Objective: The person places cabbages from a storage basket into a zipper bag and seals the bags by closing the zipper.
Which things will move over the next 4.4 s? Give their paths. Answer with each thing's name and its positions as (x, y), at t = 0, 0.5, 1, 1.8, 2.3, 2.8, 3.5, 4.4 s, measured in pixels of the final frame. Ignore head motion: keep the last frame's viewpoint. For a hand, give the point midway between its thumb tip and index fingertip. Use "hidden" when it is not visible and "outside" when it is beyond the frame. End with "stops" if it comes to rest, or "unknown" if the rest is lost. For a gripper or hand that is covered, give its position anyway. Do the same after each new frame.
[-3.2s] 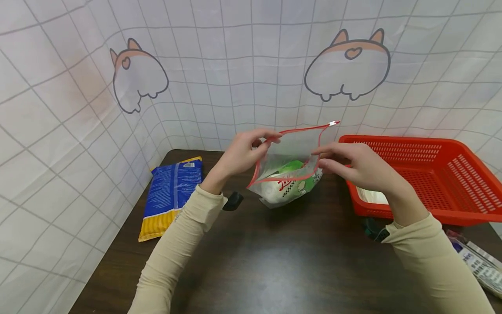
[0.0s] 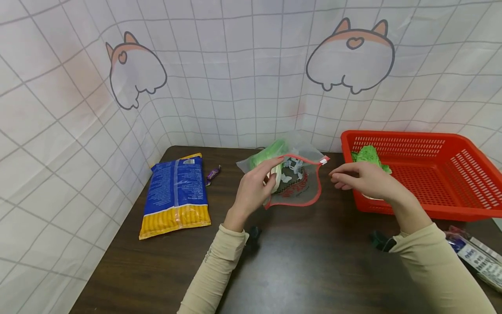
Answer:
right hand: (329, 178) (351, 160) (367, 153) (376, 147) (381, 152) (380, 159) (374, 169) (372, 171)

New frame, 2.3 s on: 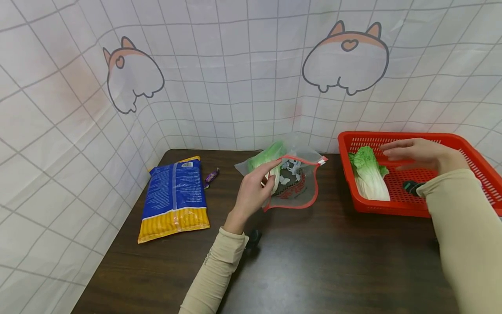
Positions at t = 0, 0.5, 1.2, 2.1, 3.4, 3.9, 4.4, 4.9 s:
napa cabbage: (369, 174) (369, 174) (369, 174) (369, 174) (372, 176) (379, 173) (384, 170) (383, 166)
right hand: (378, 152) (377, 159) (372, 169) (369, 171) (368, 173) (376, 169) (381, 171) (380, 167)

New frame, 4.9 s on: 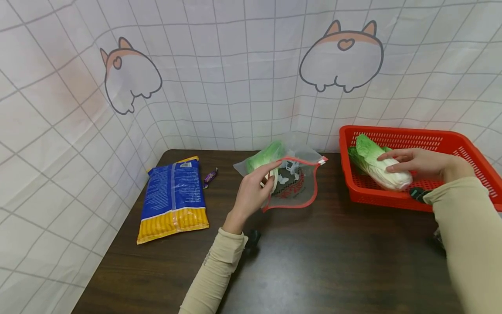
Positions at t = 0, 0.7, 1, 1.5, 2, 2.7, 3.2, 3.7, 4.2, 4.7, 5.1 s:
napa cabbage: (380, 164) (374, 148) (366, 142) (358, 150) (351, 156) (336, 170) (315, 184) (311, 185) (311, 201) (313, 204) (309, 201)
right hand: (378, 165) (372, 152) (365, 150) (360, 161) (356, 169) (348, 187) (331, 203) (327, 202) (329, 217) (327, 217) (326, 213)

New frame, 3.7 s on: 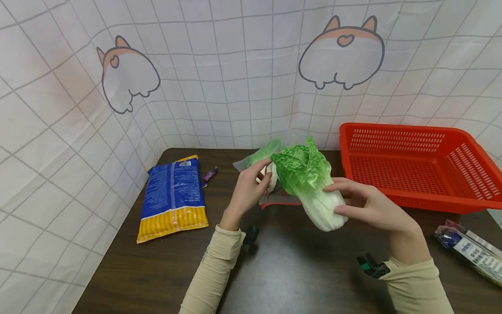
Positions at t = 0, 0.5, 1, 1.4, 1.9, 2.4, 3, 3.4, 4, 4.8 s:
napa cabbage: (311, 184) (310, 200) (312, 203) (309, 200) (309, 197) (306, 187) (304, 182) (304, 176) (304, 174) (303, 171)
right hand: (327, 201) (328, 216) (327, 216) (325, 212) (318, 207) (308, 192) (314, 189) (309, 183) stops

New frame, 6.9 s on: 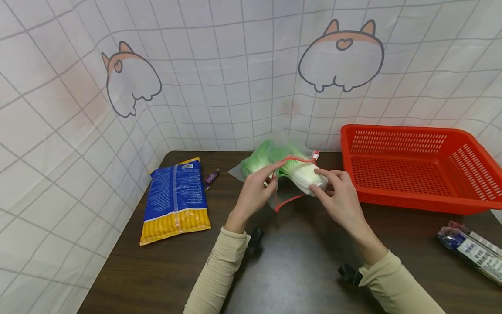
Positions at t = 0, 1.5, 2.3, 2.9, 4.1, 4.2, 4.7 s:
napa cabbage: (300, 169) (298, 163) (289, 168) (288, 169) (285, 168) (285, 168) (284, 173)
right hand: (310, 179) (305, 176) (300, 180) (297, 181) (293, 180) (294, 182) (306, 173)

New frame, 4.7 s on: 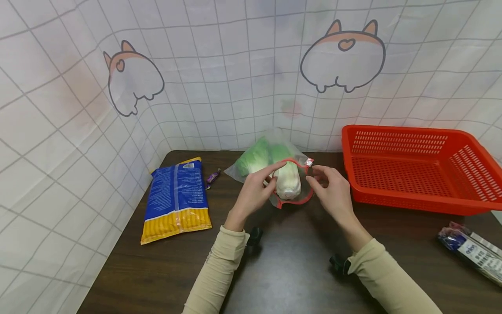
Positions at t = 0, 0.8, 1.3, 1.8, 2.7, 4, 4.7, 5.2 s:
clear zipper bag with red seal: (275, 165) (276, 165) (275, 164) (275, 165) (275, 165) (285, 167) (284, 167) (288, 163)
napa cabbage: (254, 160) (254, 160) (254, 160) (254, 160) (254, 160) (278, 148) (278, 149) (283, 143)
left hand: (279, 170) (278, 170) (278, 170) (278, 170) (278, 170) (260, 176) (261, 213) (259, 195)
right hand: (307, 173) (310, 161) (308, 163) (306, 165) (306, 162) (312, 136) (309, 135) (318, 129)

